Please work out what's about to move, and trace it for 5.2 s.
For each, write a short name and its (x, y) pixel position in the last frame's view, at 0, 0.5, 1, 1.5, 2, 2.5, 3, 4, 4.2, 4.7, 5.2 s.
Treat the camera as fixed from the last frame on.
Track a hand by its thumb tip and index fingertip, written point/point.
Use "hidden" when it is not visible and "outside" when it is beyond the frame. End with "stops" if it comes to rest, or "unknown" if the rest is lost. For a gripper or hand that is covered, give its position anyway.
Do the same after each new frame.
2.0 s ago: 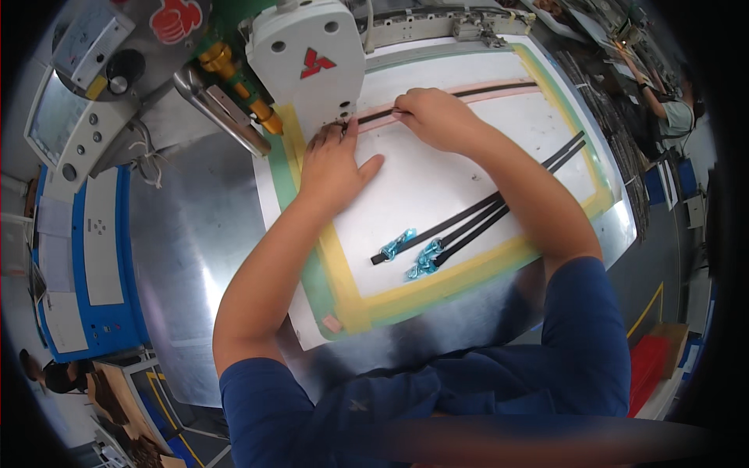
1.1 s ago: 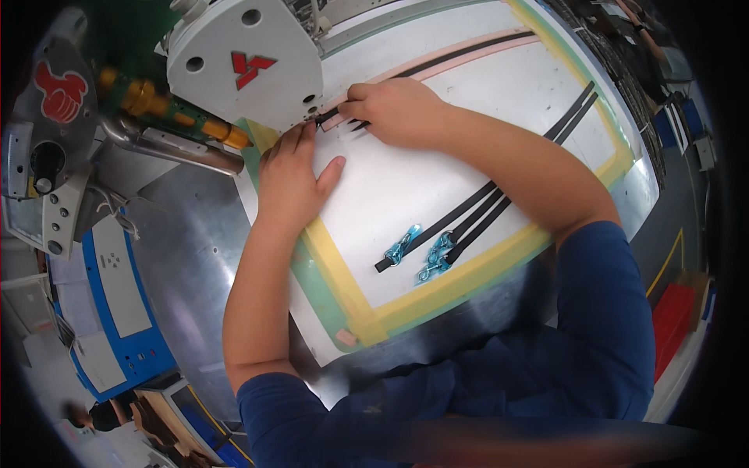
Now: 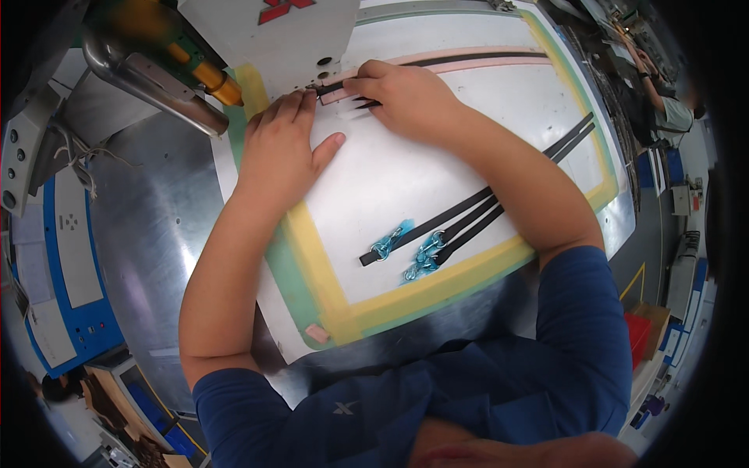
black strap with blue-wrapped clasp: (439, 61) (440, 61) (435, 67) (441, 56) (420, 67) (390, 74) (375, 75) (318, 86) (303, 93) (281, 110) (257, 123)
small black thread snips: (367, 104) (369, 104) (371, 110) (364, 99) hidden hidden hidden hidden hidden hidden (399, 103)
left hand: (335, 137)/(308, 95) (333, 136)/(306, 94) (337, 142)/(310, 100) (340, 131)/(318, 97) (324, 135)/(310, 101) (339, 127)/(313, 101) (341, 133)/(309, 100) (348, 130)/(311, 89) (348, 130)/(310, 91) (364, 131)/(325, 90) (359, 134)/(320, 90)
right hand: (374, 106)/(351, 90) (376, 108)/(351, 92) (376, 112)/(354, 96) (370, 103)/(357, 91) (421, 81)/(398, 76) unknown

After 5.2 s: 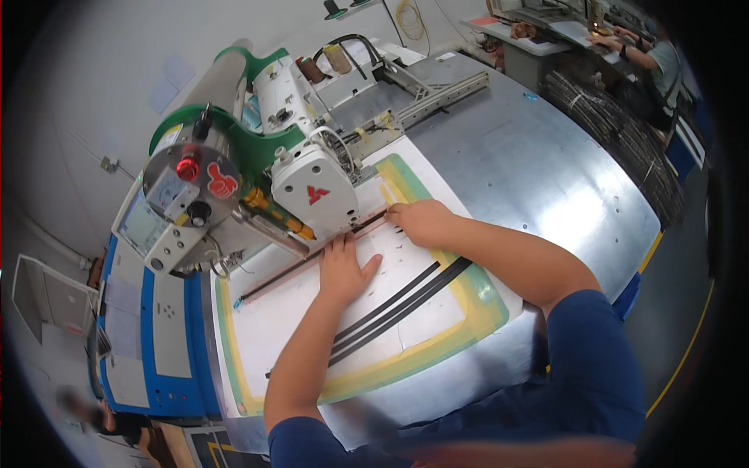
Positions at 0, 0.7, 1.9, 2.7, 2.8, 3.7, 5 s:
black strap with blue-wrapped clasp: (310, 257) (293, 268) (294, 264) (311, 345) (310, 346) (639, 142) hidden
black strap with blue-wrapped clasp: (363, 322) (363, 322) (363, 322) (363, 322) (363, 322) (355, 327) (351, 308)
small black thread snips: (399, 229) (392, 244) (400, 234) (352, 253) (346, 256) hidden hidden
left hand: (377, 257)/(348, 231) (370, 260)/(345, 234) (245, 316)/(244, 329) (257, 410)/(262, 424) (258, 409)/(262, 423) (260, 371)/(257, 360) (260, 361)/(256, 350)
right hand: (408, 223)/(393, 220) (399, 237)/(385, 235) (401, 245)/(394, 230) (360, 252)/(350, 246) (352, 261)/(345, 254) unknown

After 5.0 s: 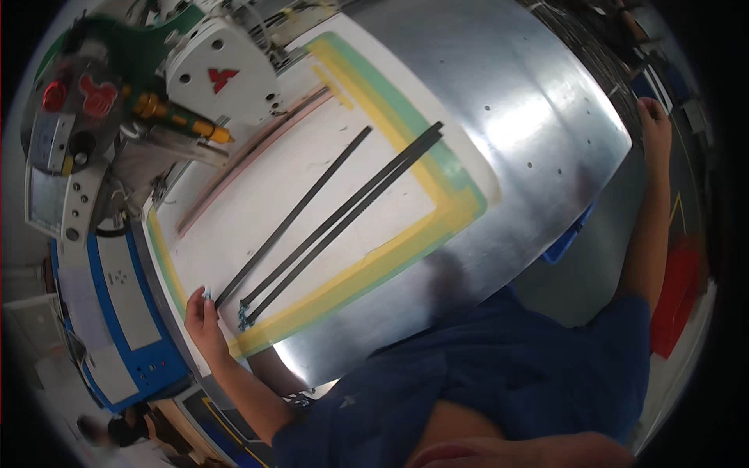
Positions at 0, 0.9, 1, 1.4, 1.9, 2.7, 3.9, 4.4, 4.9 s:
black strap with blue-wrapped clasp: (293, 214) (392, 134) (396, 128) (416, 103) (397, 77) (395, 61) (394, 62) (401, 58) (388, 58)
small black thread snips: hidden (363, 153) (365, 150) (353, 128) (342, 107) (330, 108) (331, 107) (324, 103) hidden
left hand: (208, 300)/(201, 288) (267, 198)/(258, 185) (282, 194)/(273, 172) (317, 146)/(315, 149) (305, 137)/(281, 122) (283, 138)/(294, 120) (281, 139)/(295, 120) (289, 138)/(300, 117) (290, 140)/(296, 116)
right hand: (642, 103)/(642, 101) (355, 159)/(334, 149) (357, 155)/(337, 145) (362, 123)/(352, 119) (348, 103)/(329, 106) (340, 95)/(318, 108) (338, 98)/(317, 107) (323, 102)/(319, 101) (336, 93)/(339, 71)

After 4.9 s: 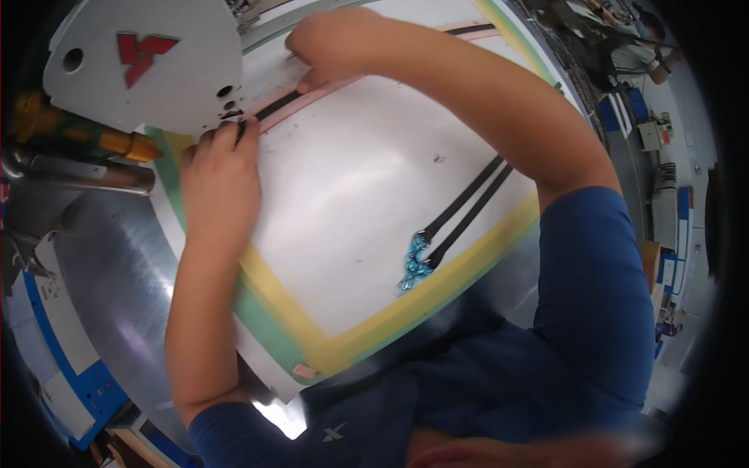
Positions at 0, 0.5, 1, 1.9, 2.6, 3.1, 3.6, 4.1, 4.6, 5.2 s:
black strap with blue-wrapped clasp: (369, 53) (352, 65) (376, 58) (364, 60) (374, 54) (370, 57) (366, 56) (363, 60) (365, 56) (378, 48)
small black thread snips: hidden hidden hidden (297, 126) (293, 127) (289, 133) (293, 131) (297, 133) (293, 133) (279, 133)
left hand: (239, 152)/(251, 118) (237, 156)/(244, 120) (241, 157)/(248, 120) (267, 157)/(248, 127) (273, 160)/(250, 137) (270, 160)/(242, 125) (272, 157)/(242, 125) (275, 156)/(244, 123) (275, 154)/(242, 123) (274, 151)/(250, 121)
right hand: (306, 90)/(313, 61) (457, 33)/(469, 14) (500, 28)/(505, 21) (315, 119)/(312, 107) (308, 115)/(299, 107) (302, 119)/(299, 120) (307, 118)/(300, 112) (309, 118)/(305, 116) (306, 119)/(298, 116) (296, 125)/(289, 118)

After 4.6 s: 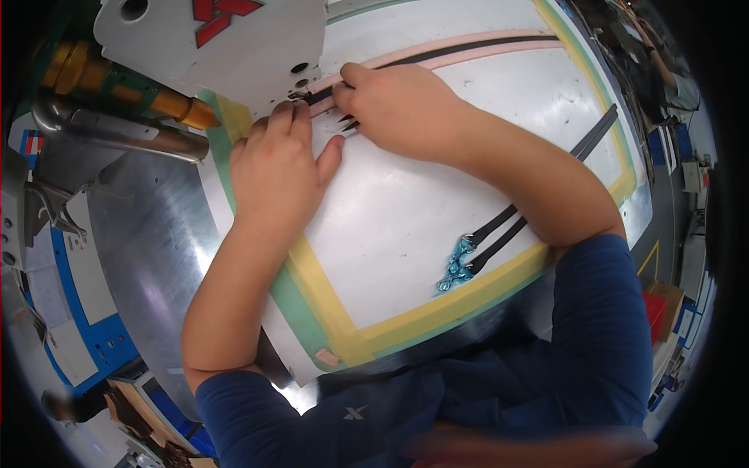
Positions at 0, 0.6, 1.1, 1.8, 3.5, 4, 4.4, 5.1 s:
black strap with blue-wrapped clasp: (427, 55) (441, 49) (445, 51) (420, 56) (328, 109) (330, 123) (297, 150) (257, 170)
small black thread snips: (350, 123) (335, 121) (369, 103) (411, 88) hidden hidden (450, 103) (426, 114)
left hand: (329, 141)/(299, 106) (328, 137)/(307, 105) (337, 136)/(310, 102) (327, 145)/(297, 108) (339, 166)/(293, 125) (367, 165)/(320, 119) (390, 161)/(336, 118) (382, 158)/(336, 109)
right hand: (364, 110)/(356, 107) (353, 115)/(346, 107) (387, 96)/(364, 86) (432, 87)/(404, 78) (490, 79)/(461, 67) (489, 88)/(461, 76) (471, 100)/(448, 91) (440, 114)/(410, 100)

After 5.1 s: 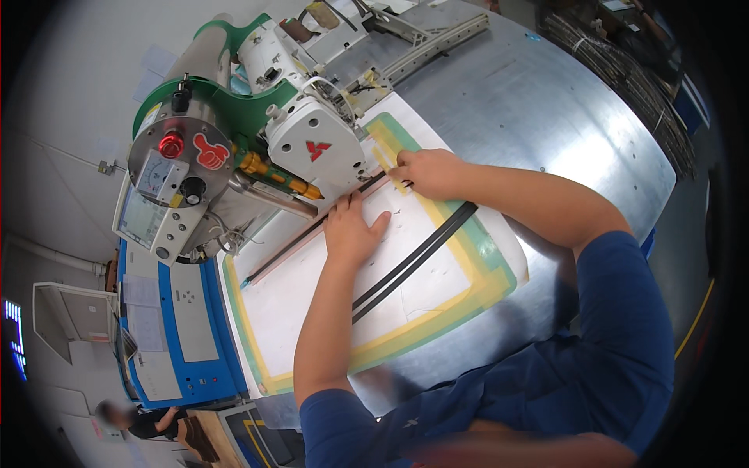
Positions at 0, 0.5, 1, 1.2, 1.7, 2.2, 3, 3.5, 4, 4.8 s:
black strap with blue-wrapped clasp: (314, 227) (301, 230) (313, 224) (322, 217) (323, 217) (322, 214) (317, 214) (322, 212) stops
small black thread snips: (407, 184) (398, 188) hidden hidden hidden hidden (409, 165) (407, 170) (414, 146) (391, 130)
left hand: (384, 216)/(355, 192) (376, 215)/(347, 192) (302, 265)/(285, 246) (296, 266)/(279, 252) (299, 263)/(282, 251) stops
right hand: (414, 181)/(397, 177) (402, 192)/(392, 183) (356, 56)/(374, 52) (295, 58)/(307, 48) (268, 71)/(292, 59) (349, 54)/(360, 59) (420, 158)/(408, 151) (416, 162)/(398, 151) (413, 155)/(413, 134) (397, 137)/(391, 130)

